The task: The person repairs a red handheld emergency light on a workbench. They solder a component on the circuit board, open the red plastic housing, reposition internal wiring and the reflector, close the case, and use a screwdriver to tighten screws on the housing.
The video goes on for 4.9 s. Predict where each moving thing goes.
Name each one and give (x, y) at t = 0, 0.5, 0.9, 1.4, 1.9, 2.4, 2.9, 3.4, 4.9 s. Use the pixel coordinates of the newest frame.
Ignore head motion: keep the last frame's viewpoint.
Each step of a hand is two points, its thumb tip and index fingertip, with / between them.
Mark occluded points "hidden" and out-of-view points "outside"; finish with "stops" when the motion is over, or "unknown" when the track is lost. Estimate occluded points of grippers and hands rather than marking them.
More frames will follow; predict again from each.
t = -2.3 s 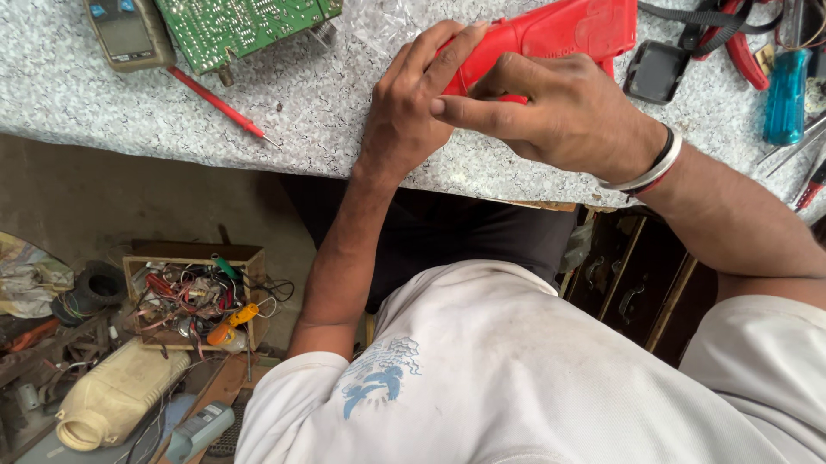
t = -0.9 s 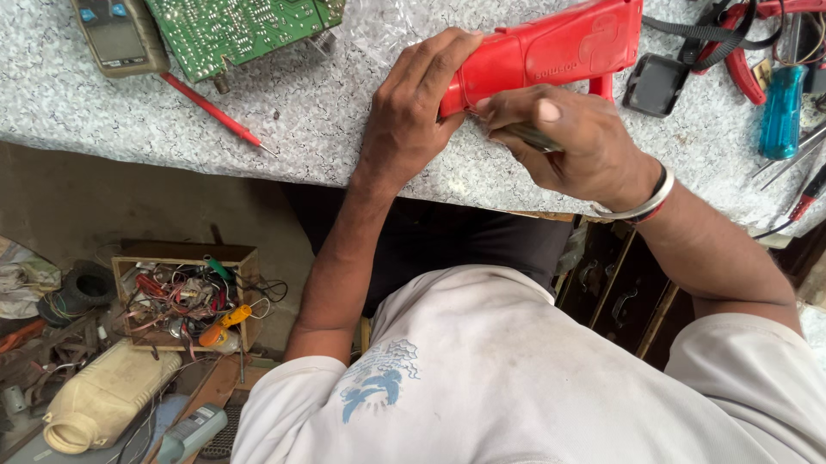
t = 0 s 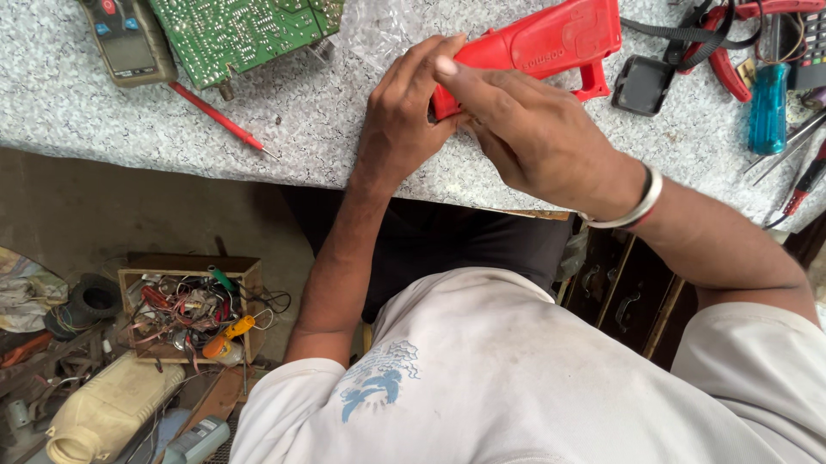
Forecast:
red plastic emergency light housing: (532, 49) (536, 54) (532, 65) (520, 63) (529, 42) (535, 35) (581, 19) (615, 32) (626, 31)
clear yellowish tester screwdriver: (475, 122) (484, 125) (491, 127) (499, 129) (517, 61) (473, 63) hidden hidden hidden
left hand: (471, 113)/(458, 35) (473, 117)/(462, 45) (474, 120)/(461, 46) (473, 132)/(445, 51) (464, 115)/(454, 37) (465, 110)/(454, 31) (485, 117)/(471, 40) (508, 121)/(497, 43) (532, 117)/(510, 48)
right hand: (473, 127)/(463, 82) (468, 139)/(433, 105) (457, 144)/(443, 105) (489, 135)/(487, 95) (499, 74)/(570, 29) (472, 82)/(440, 48) (480, 68)/outside (510, 61)/outside (563, 46)/outside

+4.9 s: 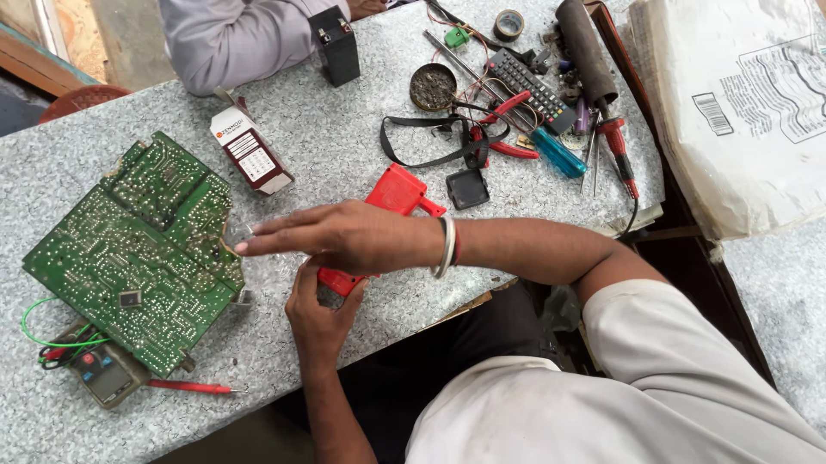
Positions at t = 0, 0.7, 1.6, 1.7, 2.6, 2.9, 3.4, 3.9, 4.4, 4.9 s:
red plastic emergency light housing: (385, 206) (381, 212) (370, 217) (368, 220) (364, 220) (334, 246) (339, 245) (345, 235) stops
clear yellowish tester screwdriver: hidden hidden (288, 264) (285, 276) (279, 275) (351, 211) (376, 201) (360, 255) (336, 287) (315, 291)
left hand: (366, 279)/(326, 253) (363, 287)/(322, 257) (353, 295)/(313, 267) (351, 297)/(310, 268) (347, 294)/(301, 261) (325, 293)/(282, 268) (351, 297)/(307, 269) (351, 286)/(308, 260) (350, 283)/(310, 258) (361, 281)/(309, 259)
right hand: (310, 269)/(235, 250) (309, 291)/(246, 269) (290, 279)/(235, 250) (284, 292)/(222, 263) (297, 286)/(233, 265) (333, 221)/(343, 188) (374, 197)/(388, 184) (352, 261)/(352, 220) (338, 290)/(317, 276) (346, 285)/(340, 281)

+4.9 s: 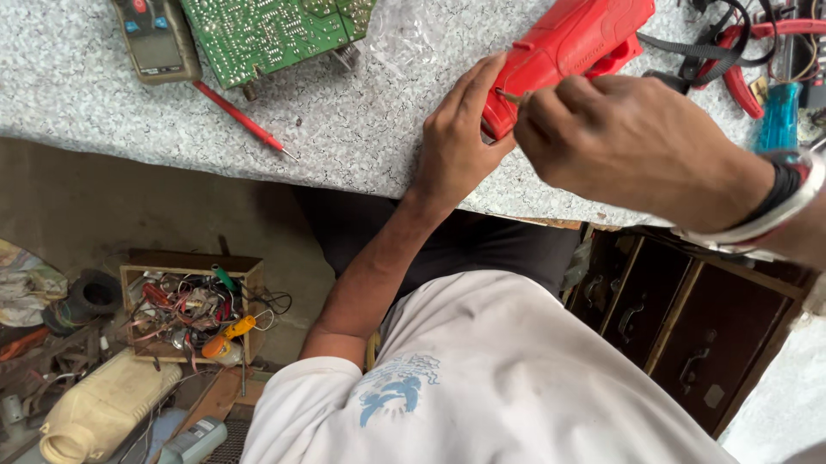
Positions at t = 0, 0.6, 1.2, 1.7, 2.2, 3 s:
red plastic emergency light housing: (568, 49) (519, 78) (503, 102) (576, 56) (606, 49) (607, 48)
clear yellowish tester screwdriver: (514, 99) hidden hidden hidden hidden (543, 85)
left hand: (519, 125)/(498, 53) (508, 134)/(488, 70) (507, 144)/(482, 74) (513, 148)/(496, 81) (530, 167)/(513, 96) (541, 161)/(520, 92)
right hand: (562, 119)/(560, 107) (517, 138)/(528, 117) (527, 133)/(544, 124) (537, 150)/(555, 155) (524, 154)/(553, 146) (525, 125)/(540, 93)

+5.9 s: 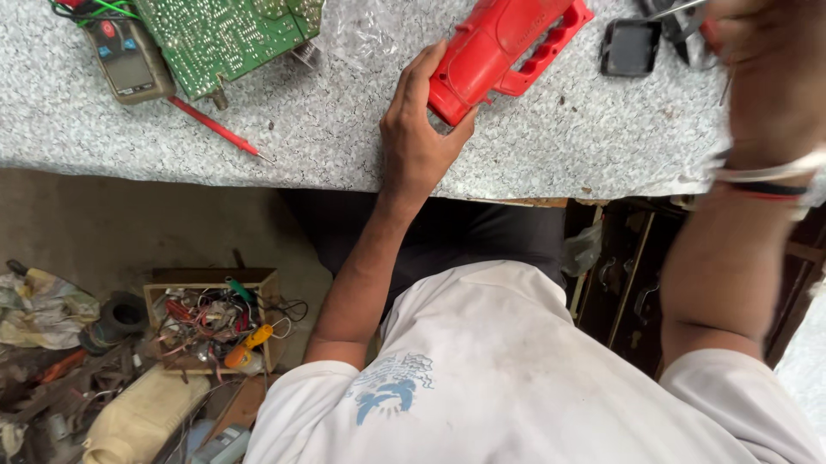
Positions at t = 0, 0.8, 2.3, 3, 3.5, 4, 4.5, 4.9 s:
red plastic emergency light housing: (501, 41) (533, 6) (558, 7) (554, 9) (512, 8) (484, 9) outside outside
red-handled screwdriver: (703, 6) (499, 78) hidden hidden hidden (492, 69) (450, 55) hidden
left hand: (473, 110)/(437, 42) (485, 116)/(460, 26) (516, 105)/(489, 36) (509, 96)/(485, 26) (478, 104)/(444, 31) (456, 83)/(420, 19) (456, 88)/(421, 17) (475, 81)/(445, 20)
right hand: (686, 29)/outside (492, 96)/(502, 25) (493, 94)/(479, 5) (500, 98)/(476, 11) (484, 96)/(478, 64) (470, 64)/(495, 2) (460, 73)/outside (489, 68)/outside

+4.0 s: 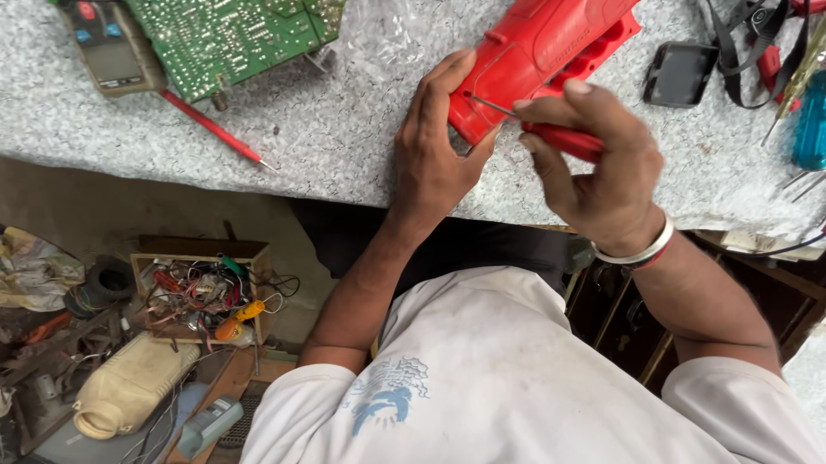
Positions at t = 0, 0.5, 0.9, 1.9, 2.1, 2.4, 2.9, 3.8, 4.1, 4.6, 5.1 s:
red plastic emergency light housing: (542, 49) (555, 30) (583, 36) (608, 49) (595, 48) (593, 51) (581, 61) (587, 71) (547, 96) (512, 97) (523, 73)
red-handled screwdriver: (549, 133) (501, 103) hidden hidden hidden hidden hidden hidden (617, 182) (790, 73) (659, 66)
left hand: (495, 123)/(466, 56) (494, 128)/(468, 52) (520, 128)/(496, 61) (528, 146)/(511, 80) (521, 147)/(497, 83) (518, 169)/(489, 94) (500, 173)/(478, 114) (519, 173)/(491, 116) (495, 180)/(469, 106) (480, 152)/(441, 50) (534, 110)/(532, 24)
right hand: (525, 127)/(577, 84) (509, 129)/(497, 57) (551, 143)/(530, 75) (526, 163)/(514, 91) (522, 172)/(508, 104) (540, 172)/(558, 154) (487, 178)/(495, 142) (483, 162)/(499, 162) (580, 195)/(619, 167) (747, 70)/(718, 69) (637, 77)/(618, 58)

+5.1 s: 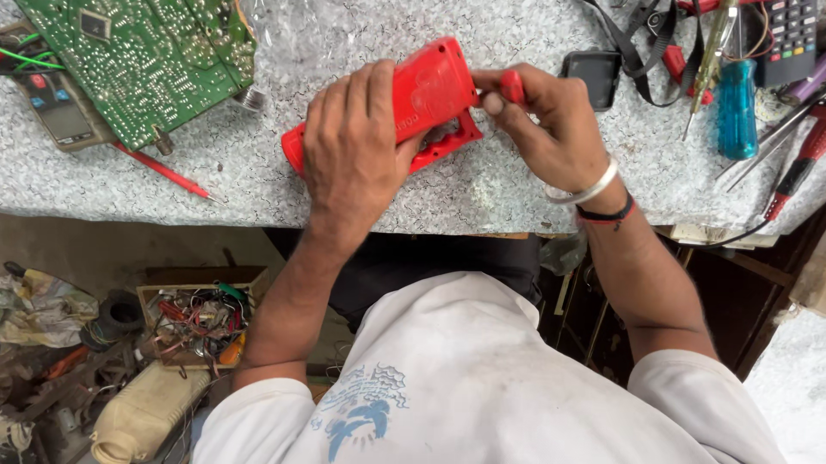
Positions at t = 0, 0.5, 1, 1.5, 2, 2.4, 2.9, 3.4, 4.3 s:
red plastic emergency light housing: (398, 103) (392, 108) (378, 110) (374, 110) (372, 109) (393, 102) (419, 92) (419, 98) (426, 113)
red-handled screwdriver: (508, 88) (556, 60) (602, 61) (497, 97) (451, 91) (466, 59) (491, 6) outside (485, 16)
left hand: (422, 133)/(387, 63) (410, 121)/(393, 62) (380, 108)/(386, 66) (379, 111)/(379, 69) (387, 120)/(376, 67) (416, 127)/(393, 47) (433, 126)/(455, 33) (429, 128)/(448, 41) (434, 144)/(454, 56)
right hand: (489, 100)/(475, 84) (518, 73)/(508, 58) (562, 68)/outside (471, 103)/(519, 42) (439, 91)/(436, 43) (422, 48)/outside (458, 33)/outside (448, 44)/outside (463, 56)/outside

